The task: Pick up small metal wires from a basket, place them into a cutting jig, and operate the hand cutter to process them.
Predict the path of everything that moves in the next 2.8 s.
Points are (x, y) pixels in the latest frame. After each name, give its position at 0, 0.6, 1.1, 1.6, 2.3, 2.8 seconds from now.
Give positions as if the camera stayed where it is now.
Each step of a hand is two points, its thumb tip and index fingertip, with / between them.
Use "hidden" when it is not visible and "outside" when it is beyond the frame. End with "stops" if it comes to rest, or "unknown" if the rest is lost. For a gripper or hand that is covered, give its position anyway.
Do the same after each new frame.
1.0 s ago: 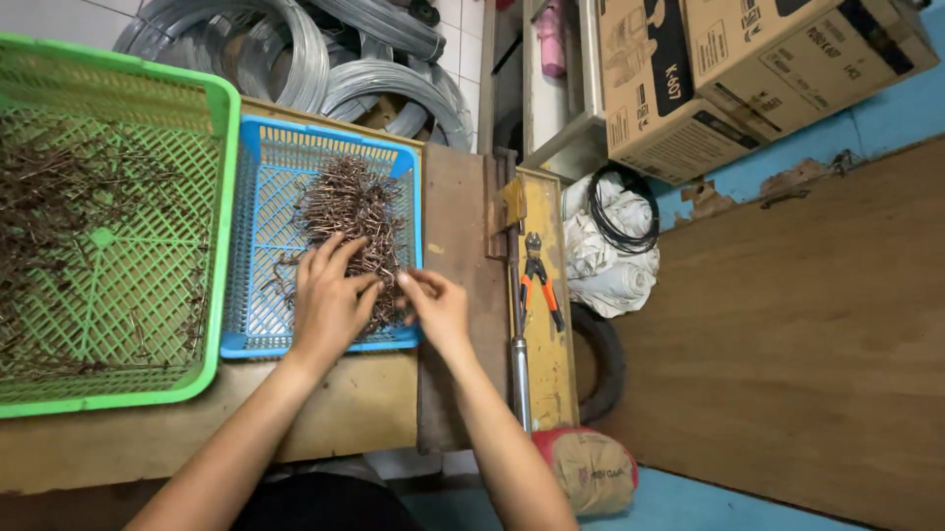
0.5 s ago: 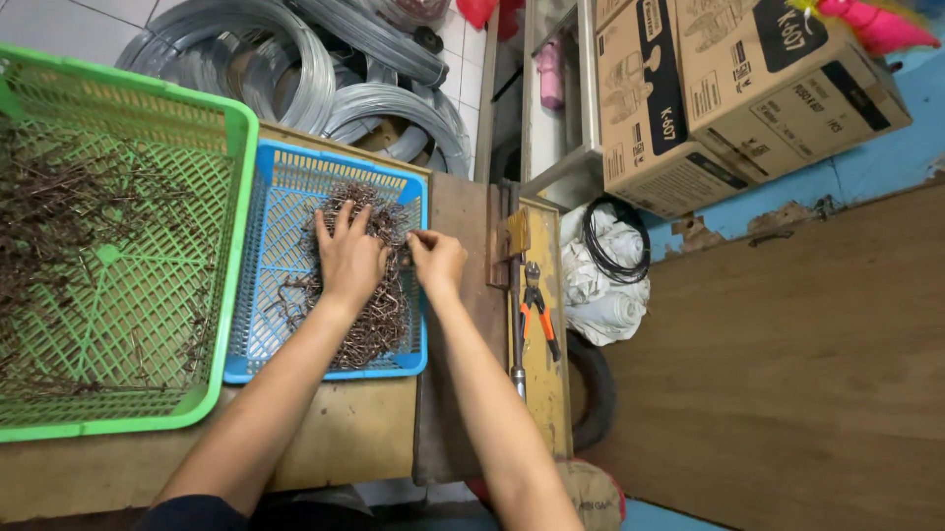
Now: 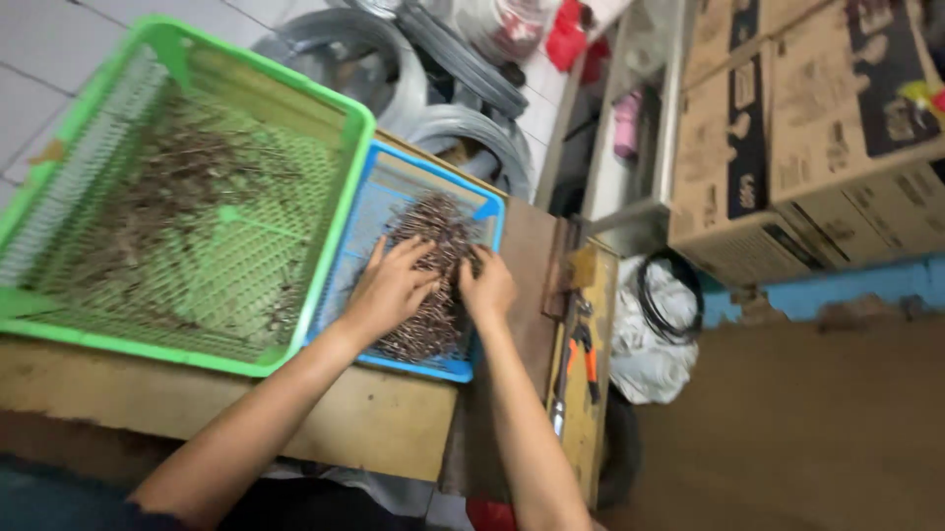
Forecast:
small bent copper wire: hidden hidden (238, 273) (377, 263) (533, 301) (559, 283)
left hand: (437, 288)/(438, 280) (168, 250)/(171, 244) (149, 244)/(153, 234) (342, 270)/(353, 260) (511, 302)/(514, 298) (542, 283)/(542, 281)
right hand: (465, 261)/(471, 247) (243, 267)/(222, 266) (242, 272)/(236, 269) (398, 259)/(402, 252) (558, 378)/(569, 383) (561, 395)/(569, 408)

